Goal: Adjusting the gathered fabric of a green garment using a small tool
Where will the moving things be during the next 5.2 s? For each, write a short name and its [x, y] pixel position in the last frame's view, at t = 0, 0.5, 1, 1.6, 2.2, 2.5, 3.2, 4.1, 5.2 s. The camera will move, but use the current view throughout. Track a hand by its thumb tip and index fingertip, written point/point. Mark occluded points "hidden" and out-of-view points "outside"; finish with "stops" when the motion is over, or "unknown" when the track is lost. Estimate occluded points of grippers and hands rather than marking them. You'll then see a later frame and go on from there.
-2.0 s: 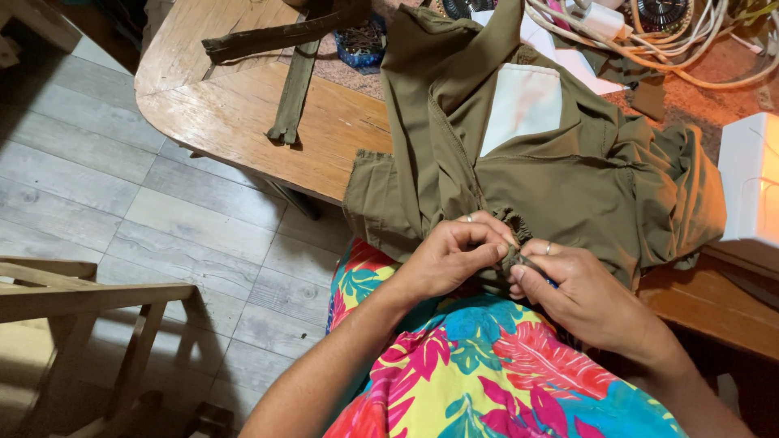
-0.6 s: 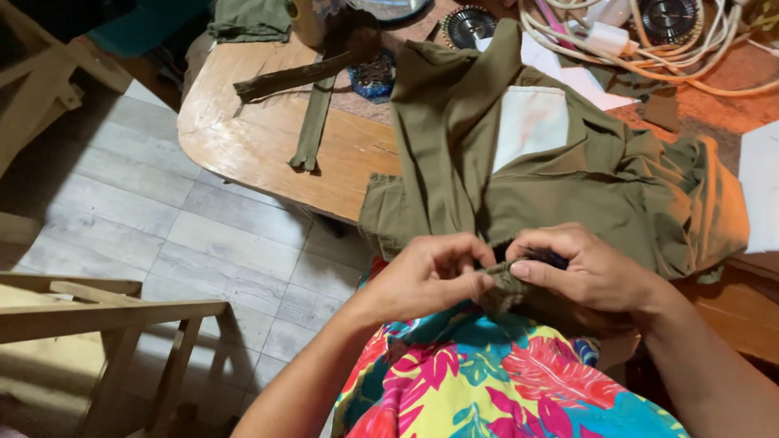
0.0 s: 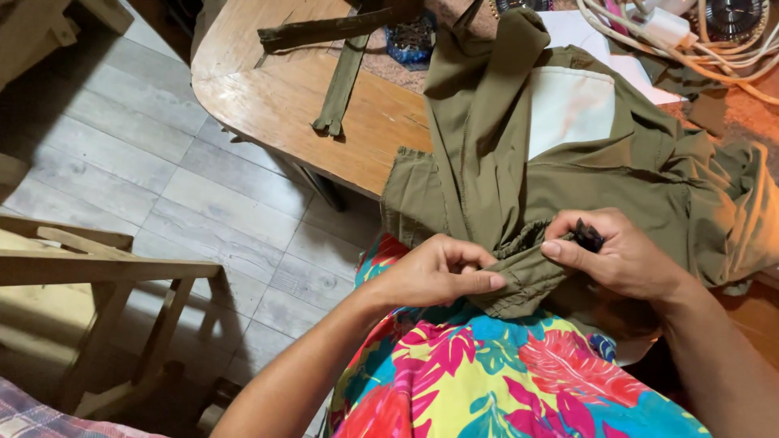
blue-handled thread snips: [587, 236] [569, 241] [560, 258] [568, 274] [576, 292] [575, 291] [573, 290] [575, 264] [551, 278]
left hand: [502, 282]/[499, 290] [520, 301]/[517, 305] [534, 286]/[538, 281] [540, 270]/[541, 276] [534, 259]/[519, 281] [535, 261]/[534, 284] [534, 261]/[537, 284] [535, 263]/[549, 285] [535, 269]/[545, 293]
right hand: [546, 246]/[554, 256] [537, 250]/[534, 254] [519, 256]/[526, 236] [615, 258]/[592, 259] [555, 291]/[556, 292] [552, 292]/[565, 294] [551, 291]/[573, 301] [588, 263]/[567, 297] [560, 297]/[567, 292]

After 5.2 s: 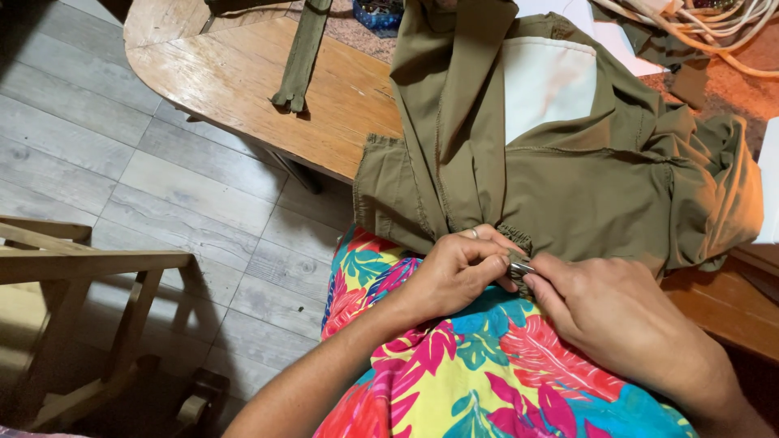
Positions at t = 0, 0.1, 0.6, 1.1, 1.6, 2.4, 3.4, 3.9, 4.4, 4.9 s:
blue-handled thread snips: [523, 268] [525, 266] [525, 266] [524, 265] [527, 266] [526, 264] [537, 258] [547, 279] [528, 269] [526, 268]
right hand: [533, 287]/[540, 280] [534, 285]/[550, 287] [534, 285]/[551, 285] [532, 284]/[550, 284] [531, 285]/[548, 287] [530, 284]/[546, 290] [544, 269]/[554, 275] [532, 282]/[557, 289] [526, 281]/[549, 282] [525, 280]/[548, 282]

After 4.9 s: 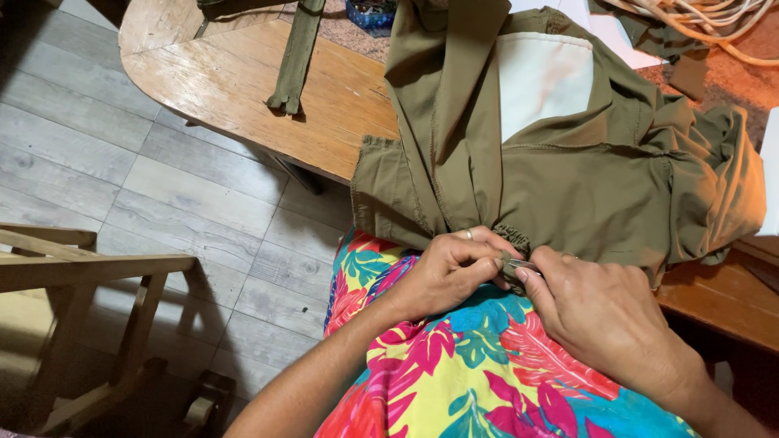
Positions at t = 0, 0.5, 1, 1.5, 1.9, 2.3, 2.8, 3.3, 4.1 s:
blue-handled thread snips: [525, 265] [521, 263] [531, 260] [527, 267] [523, 264] [547, 272] [548, 268] [578, 260] [547, 264]
right hand: [524, 277]/[547, 278] [520, 276]/[543, 277] [528, 269]/[550, 276] [521, 275]/[547, 278] [523, 275]/[547, 276] [524, 275]/[516, 251] [533, 272]/[528, 261] [538, 262]/[536, 255] [519, 273]/[522, 270]

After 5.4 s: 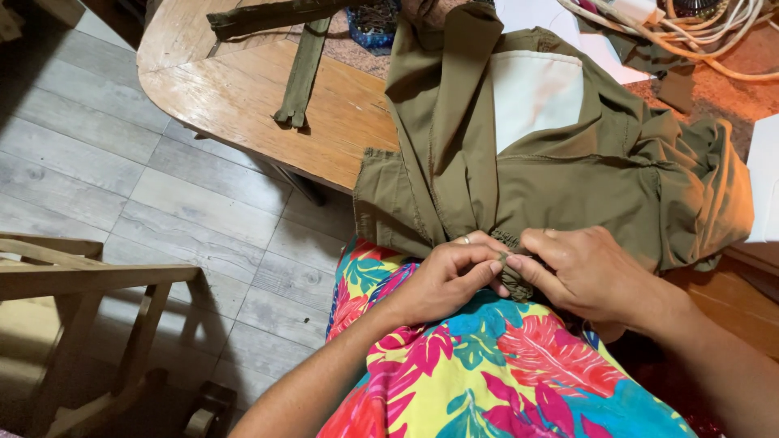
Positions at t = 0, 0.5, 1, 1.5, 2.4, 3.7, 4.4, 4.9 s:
right hand: [513, 263]/[537, 263] [515, 249]/[544, 261] [514, 276]/[547, 264] [515, 261]/[547, 269] [543, 235]/[570, 242] [525, 297]/[518, 278] [522, 297]/[522, 278] [515, 293]/[506, 275]

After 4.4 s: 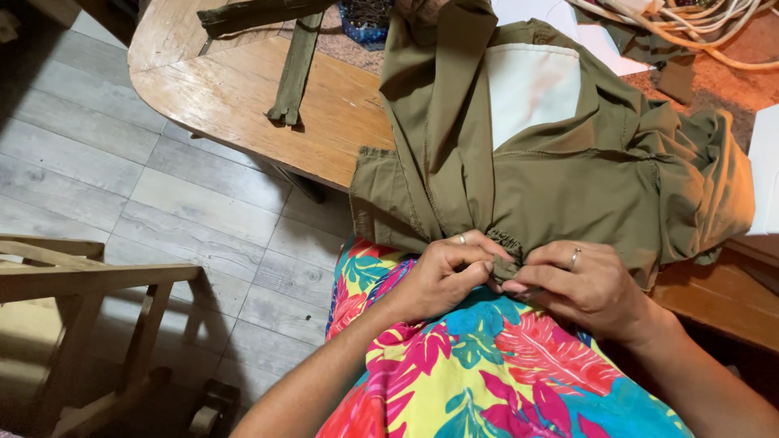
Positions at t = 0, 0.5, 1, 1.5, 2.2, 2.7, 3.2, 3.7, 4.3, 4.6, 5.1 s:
blue-handled thread snips: hidden hidden hidden [553, 291] [527, 292] [519, 287] [522, 288] [522, 287] [554, 286] [567, 275] [530, 256]
left hand: [488, 267]/[510, 275] [489, 268]/[502, 283] [491, 270]/[502, 285] [487, 270]/[476, 292] [481, 268]/[476, 293] [482, 273]/[484, 295] [482, 274]/[478, 293] [483, 274]/[483, 292] [494, 287]/[494, 293] [498, 293]/[494, 284] [474, 282]/[482, 276]
right hand: [518, 294]/[517, 275] [511, 289]/[501, 272] [516, 296]/[515, 287] [530, 296]/[529, 284] [503, 298]/[506, 285] [501, 292]/[513, 292] [504, 290]/[510, 285] [505, 291]/[519, 290] [512, 296]/[528, 269] [529, 265]/[524, 235] [499, 274]/[491, 266]

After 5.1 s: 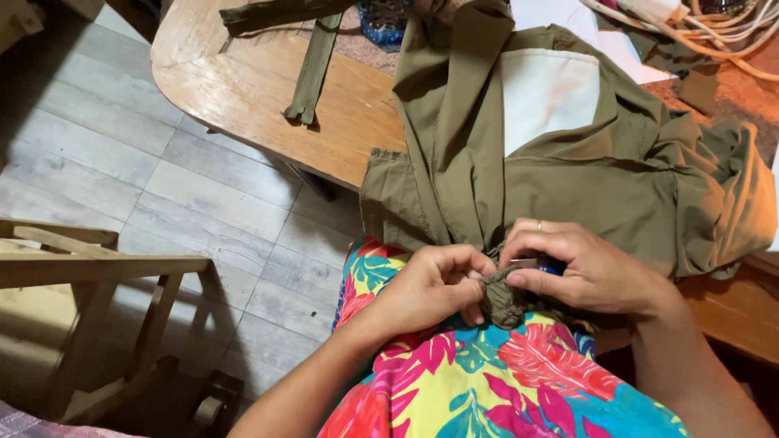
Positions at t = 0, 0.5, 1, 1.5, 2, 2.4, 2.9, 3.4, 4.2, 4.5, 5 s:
blue-handled thread snips: [543, 264] [561, 250] [555, 250] [563, 294] [532, 288] [534, 287] [545, 293] [568, 281] [554, 269] [575, 256] [572, 256]
left hand: [484, 287]/[493, 282] [496, 303]/[495, 291] [506, 276]/[511, 273] [505, 276]/[508, 277] [505, 276]/[508, 279] [506, 276]/[509, 279] [506, 275]/[508, 280] [509, 280]/[512, 285] [511, 289]/[509, 287] [507, 292]/[509, 290] [514, 286]/[519, 286]
right hand: [511, 281]/[503, 272] [535, 258]/[551, 247] [529, 259]/[544, 248] [539, 296]/[536, 280] [533, 301]/[542, 296] [534, 298]/[546, 298] [533, 297]/[539, 291] [556, 283]/[557, 275] [533, 279]/[513, 246] [561, 269]/[564, 228] [552, 268]/[561, 230]

